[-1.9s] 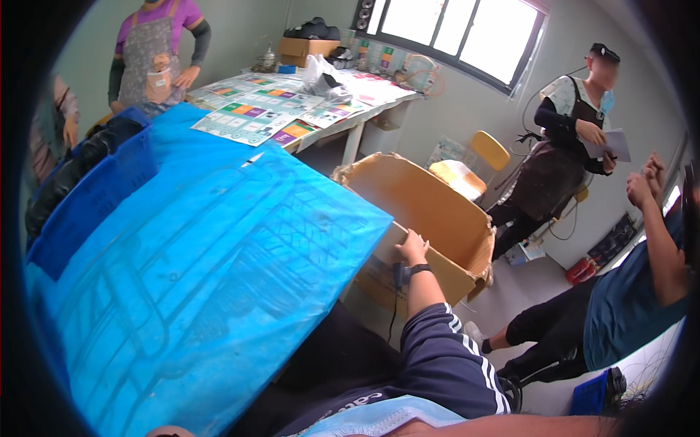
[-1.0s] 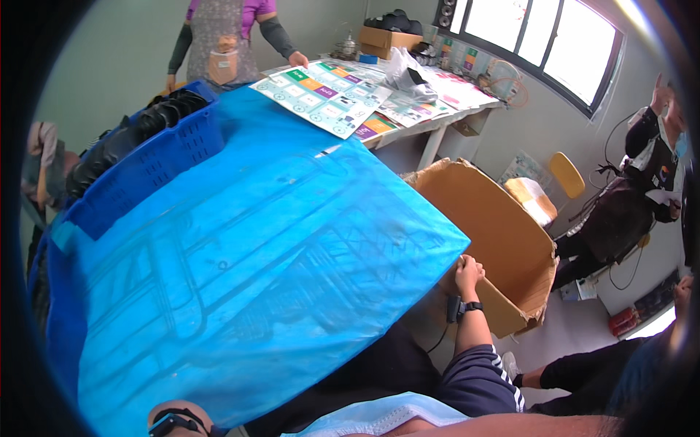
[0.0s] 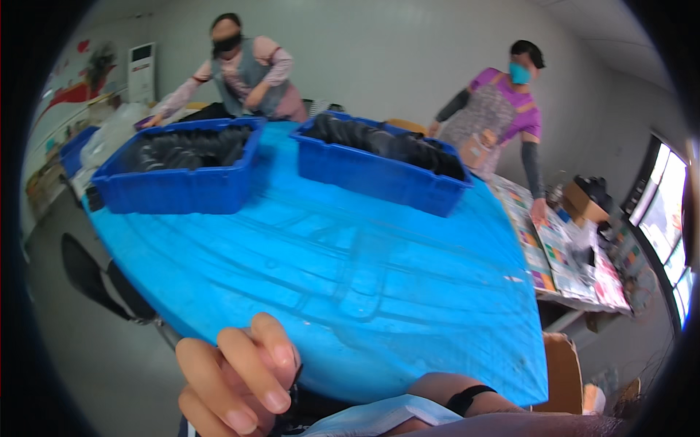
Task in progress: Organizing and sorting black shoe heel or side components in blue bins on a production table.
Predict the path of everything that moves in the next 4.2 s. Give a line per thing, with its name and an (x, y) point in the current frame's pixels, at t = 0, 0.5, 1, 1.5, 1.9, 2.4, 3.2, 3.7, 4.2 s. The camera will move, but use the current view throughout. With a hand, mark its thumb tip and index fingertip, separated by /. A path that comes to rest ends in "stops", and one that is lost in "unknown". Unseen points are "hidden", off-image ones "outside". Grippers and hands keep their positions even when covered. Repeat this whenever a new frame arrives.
left hand: outside outside outside outside (218, 432)/outside outside outside stops
right hand: outside (558, 436)/outside (553, 436)/outside outside outside outside (588, 386)/(562, 402) (587, 393)/(569, 404) (579, 392)/(568, 396)

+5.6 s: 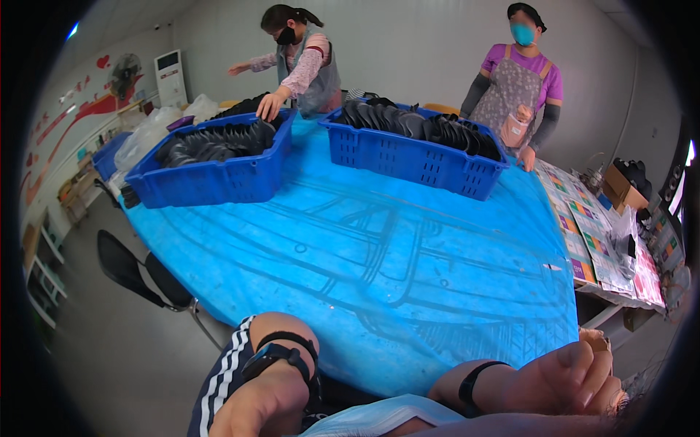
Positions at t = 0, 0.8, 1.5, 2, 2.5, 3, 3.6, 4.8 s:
right hand: outside/(598, 406) (575, 434)/(595, 415) (583, 433)/outside outside/(583, 420) (583, 424)/(574, 424) (588, 431)/outside (592, 411)/(575, 419) (599, 411)/(575, 425)

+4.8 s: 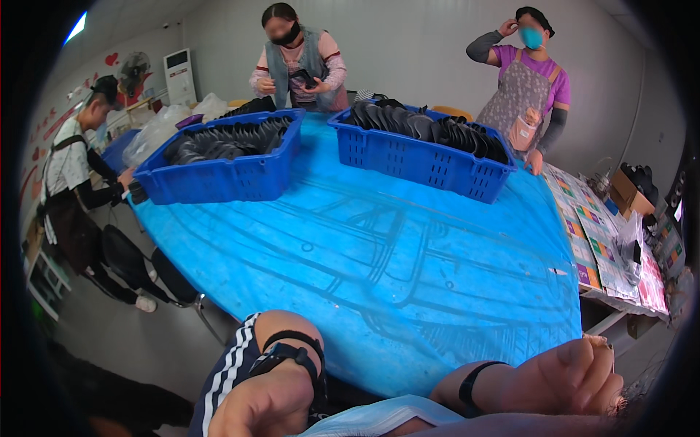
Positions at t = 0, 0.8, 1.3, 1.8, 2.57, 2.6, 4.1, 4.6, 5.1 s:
right hand: (599, 415)/(574, 428) (581, 427)/(570, 434) (605, 419)/(578, 429) (604, 408)/(580, 419) (602, 411)/(570, 426) (602, 411)/(570, 426) outside/(575, 424) outside/(569, 420) outside/(561, 423)

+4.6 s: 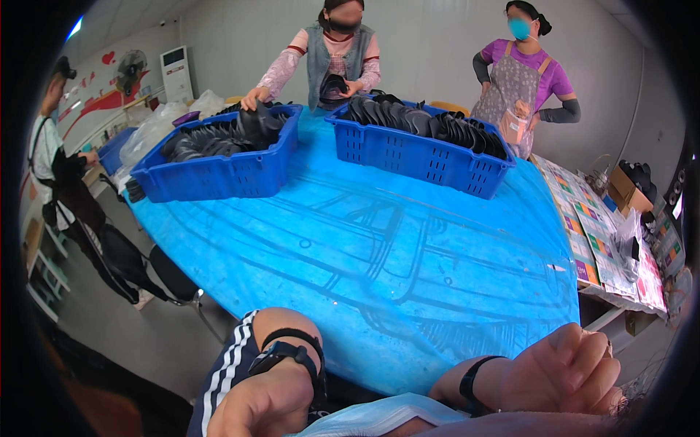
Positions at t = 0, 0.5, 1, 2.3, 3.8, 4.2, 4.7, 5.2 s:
left hand: outside outside outside (440, 293)/(449, 286) (426, 290)/(435, 283) unknown
right hand: outside/(570, 421) outside/(562, 424) (604, 418)/(577, 425) (461, 289)/(472, 285) (442, 295)/(449, 283) (441, 298)/(448, 286) (437, 302)/(449, 287) (433, 293)/(446, 276)

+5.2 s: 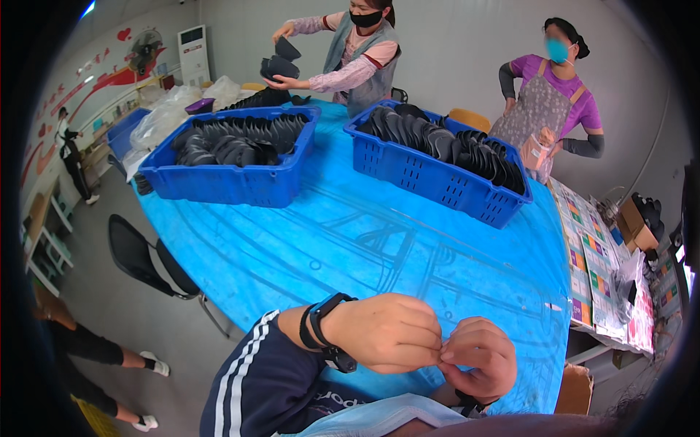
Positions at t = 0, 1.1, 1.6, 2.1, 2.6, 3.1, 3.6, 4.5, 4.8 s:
left hand: (424, 358)/(432, 354) (344, 94)/(345, 88) (308, 109)/(293, 89) (322, 96)/(321, 91) (302, 96)/(297, 112) (303, 105)/(291, 86) (297, 104)/(291, 87) (482, 373)/(524, 322) (459, 374)/(501, 318)
right hand: (435, 357)/(449, 353) (465, 305)/(483, 282) (451, 316)/(470, 289) (449, 314)/(468, 284) (450, 311)/(469, 281) (447, 311)/(464, 280) (445, 311)/(459, 280) (460, 366)/(455, 347) (449, 365)/(439, 345)

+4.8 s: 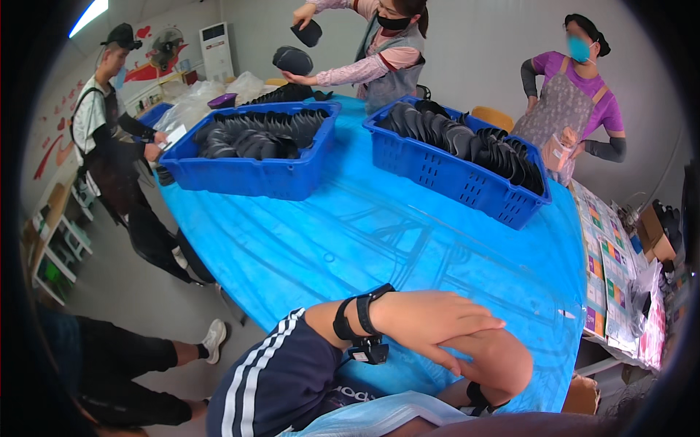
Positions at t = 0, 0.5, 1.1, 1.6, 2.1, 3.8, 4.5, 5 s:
left hand: (455, 372)/(503, 317) (430, 387)/(494, 331) (439, 355)/(485, 317) (437, 342)/(482, 309) (436, 342)/(479, 311) (429, 336)/(474, 303) (437, 301)/(473, 265) (399, 193)/(401, 170)
right hand: (447, 362)/(439, 340) (436, 389)/(424, 355) (427, 367)/(421, 348) (421, 361)/(418, 344) (421, 360)/(417, 345) (421, 352)/(416, 334) (440, 295)/(448, 269) (465, 179)/(476, 157)

